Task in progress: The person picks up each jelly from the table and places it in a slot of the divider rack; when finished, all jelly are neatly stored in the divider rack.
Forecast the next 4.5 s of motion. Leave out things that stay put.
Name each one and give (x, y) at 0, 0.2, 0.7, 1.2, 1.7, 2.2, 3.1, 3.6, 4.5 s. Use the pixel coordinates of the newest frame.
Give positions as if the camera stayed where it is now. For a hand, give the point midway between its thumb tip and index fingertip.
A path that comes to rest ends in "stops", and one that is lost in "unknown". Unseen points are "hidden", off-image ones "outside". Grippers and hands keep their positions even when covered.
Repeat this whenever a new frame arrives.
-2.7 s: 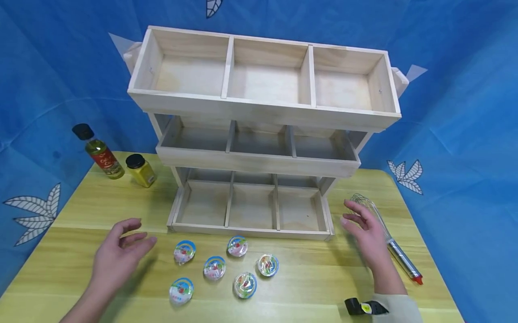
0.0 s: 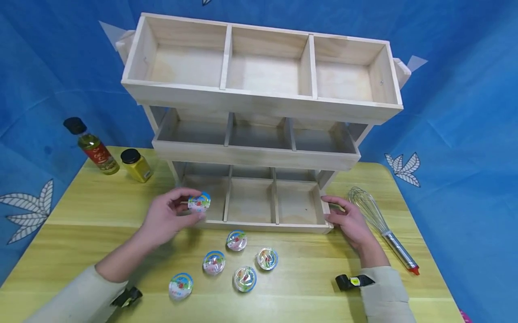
pink jelly cup: (199, 202) (205, 191) (214, 186) (218, 188) stops
left hand: (205, 205) (211, 194) (219, 187) (222, 191) (222, 190) (196, 188) (190, 279) (195, 287) (192, 283)

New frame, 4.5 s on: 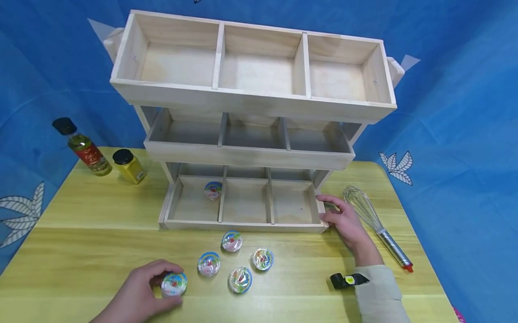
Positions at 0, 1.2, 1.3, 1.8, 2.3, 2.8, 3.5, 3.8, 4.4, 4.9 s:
whitish jelly cup: (173, 284) (196, 202) (199, 200) (206, 202) (210, 208) stops
left hand: (187, 285) (206, 204) (209, 203) (215, 204) (217, 209) (214, 200) (192, 218) (203, 243) (214, 266) (217, 266)

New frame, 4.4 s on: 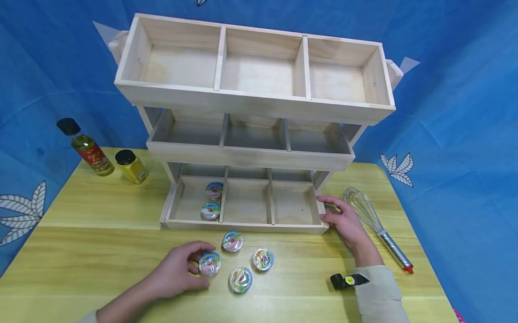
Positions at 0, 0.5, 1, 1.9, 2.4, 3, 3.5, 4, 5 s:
pink jelly cup: (210, 264) (210, 264) (210, 262) (221, 242) (244, 208) (256, 192) (259, 193) stops
left hand: (215, 266) (218, 266) (217, 265) (228, 242) (249, 212) (263, 192) (264, 193) (263, 193) (234, 223)

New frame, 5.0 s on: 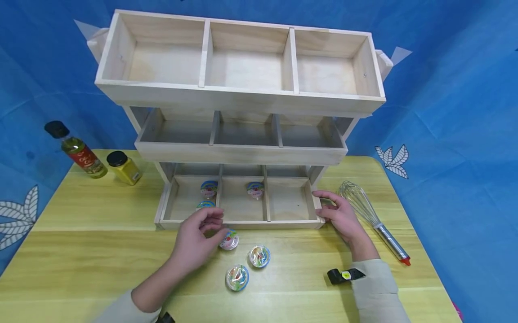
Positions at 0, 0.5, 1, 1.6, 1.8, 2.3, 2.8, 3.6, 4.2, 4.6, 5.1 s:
pink jelly cup: (230, 240) (230, 240) (228, 240) (226, 242) (227, 243) (236, 230) (252, 202) (256, 205) (256, 210) stops
left hand: (229, 221) (226, 240) (232, 240) (232, 242) (233, 245) (240, 234) (256, 205) (262, 205) (262, 210) (261, 209) (254, 206)

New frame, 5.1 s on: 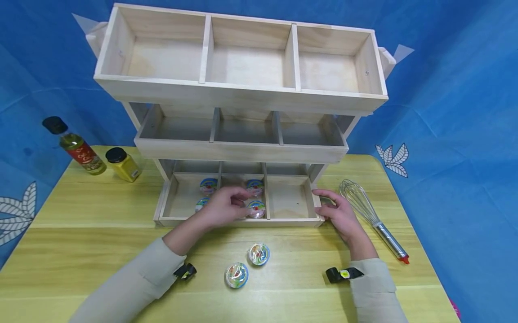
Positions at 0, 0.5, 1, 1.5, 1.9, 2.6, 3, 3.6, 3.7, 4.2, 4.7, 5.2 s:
yellow jelly cup: (236, 275) (236, 275) (236, 275) (236, 274) (241, 276) (271, 242) (283, 214) (296, 190) (298, 189) stops
left hand: (254, 204) (242, 242) (243, 272) (244, 276) (248, 277) (276, 245) (289, 215) (302, 190) (303, 188) (303, 190) (301, 191) (298, 188)

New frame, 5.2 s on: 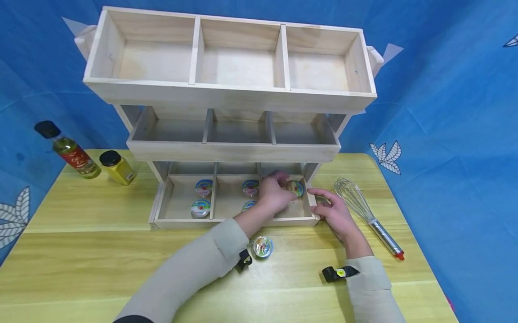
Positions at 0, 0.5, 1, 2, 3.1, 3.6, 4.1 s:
yellow jelly cup: (262, 247) (262, 247) (262, 247) (263, 250) (274, 246) (290, 207) (296, 202)
left hand: (293, 187) (280, 201) (262, 236) (266, 250) (280, 251) (297, 211) (301, 204)

